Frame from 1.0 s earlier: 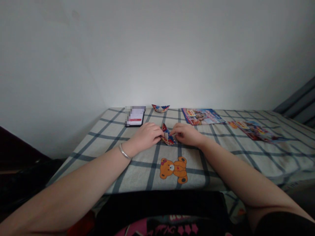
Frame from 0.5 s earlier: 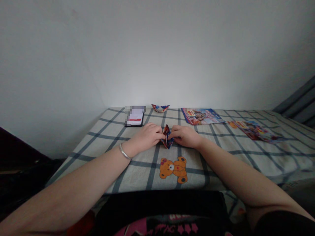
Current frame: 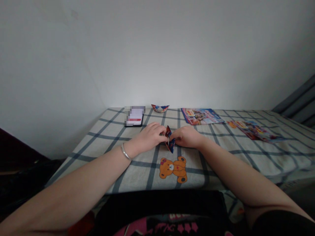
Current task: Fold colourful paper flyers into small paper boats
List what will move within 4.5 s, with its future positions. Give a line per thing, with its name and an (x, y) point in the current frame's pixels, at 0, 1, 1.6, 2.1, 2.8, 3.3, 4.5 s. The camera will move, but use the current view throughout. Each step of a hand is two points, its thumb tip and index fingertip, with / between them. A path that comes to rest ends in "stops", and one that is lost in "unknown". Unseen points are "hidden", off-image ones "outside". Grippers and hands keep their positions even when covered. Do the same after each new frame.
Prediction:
colourful paper boat: (169, 139) (170, 139) (168, 131) (168, 130) (179, 119) (176, 112) (172, 109)
left hand: (165, 140)/(166, 141) (164, 140)/(165, 142) (160, 135)/(163, 134) (157, 131)/(161, 126) (157, 132)/(160, 130) (157, 134)/(160, 133) (157, 135)/(161, 133)
right hand: (176, 141)/(169, 142) (176, 142)/(171, 144) (177, 134)/(171, 134) (176, 128)/(173, 127) (181, 121)/(182, 121) (180, 113)/(181, 113) (188, 123)/(192, 116)

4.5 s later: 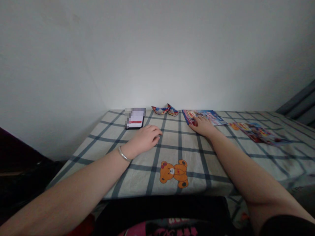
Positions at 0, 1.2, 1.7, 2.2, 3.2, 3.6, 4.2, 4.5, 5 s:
colourful flyer with white and red back: (203, 117) (184, 125) (169, 135) (164, 146) (168, 142) stops
left hand: (158, 137)/(161, 136) (158, 137)/(163, 132) (161, 137)/(165, 132) (160, 136)/(163, 131) (164, 142)/(166, 132) (163, 143)/(164, 132) (163, 144)/(163, 131) (162, 143)/(163, 129) (158, 135)/(162, 130)
right hand: (189, 125)/(193, 118) (181, 138)/(184, 140) (174, 151)/(170, 155) (178, 156)/(175, 160) (174, 138)/(175, 139) (176, 135)/(177, 136) (177, 134)/(177, 135) (177, 133)/(177, 133) (178, 131)/(176, 127)

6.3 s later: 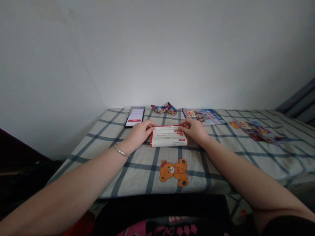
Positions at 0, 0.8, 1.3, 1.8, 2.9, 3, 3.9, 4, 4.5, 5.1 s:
left hand: (153, 128)/(156, 128) (155, 130)/(155, 130) (155, 129)/(154, 131) (156, 131)/(157, 133) (159, 141)/(157, 134) (159, 143)/(157, 134) (165, 144)/(159, 136) (165, 145)/(159, 136) (163, 148)/(159, 133) (158, 149)/(159, 132)
right hand: (180, 128)/(180, 127) (178, 131)/(178, 129) (178, 131)/(178, 130) (178, 131)/(175, 131) (171, 142)/(172, 134) (170, 143)/(172, 135) (168, 145)/(173, 134) (168, 145)/(173, 134) (171, 150)/(172, 134) (178, 150)/(175, 132)

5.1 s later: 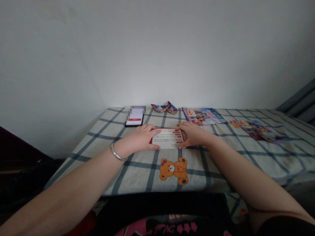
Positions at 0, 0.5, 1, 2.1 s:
colourful flyer with white and red back: (167, 138) (167, 138) (168, 137) (168, 129)
left hand: (158, 148)/(159, 132) (153, 148)/(155, 133) (156, 145)/(157, 131) (164, 135)/(162, 136)
right hand: (178, 149)/(175, 132) (181, 148)/(177, 130) (177, 148)/(172, 135) (172, 133)/(171, 134)

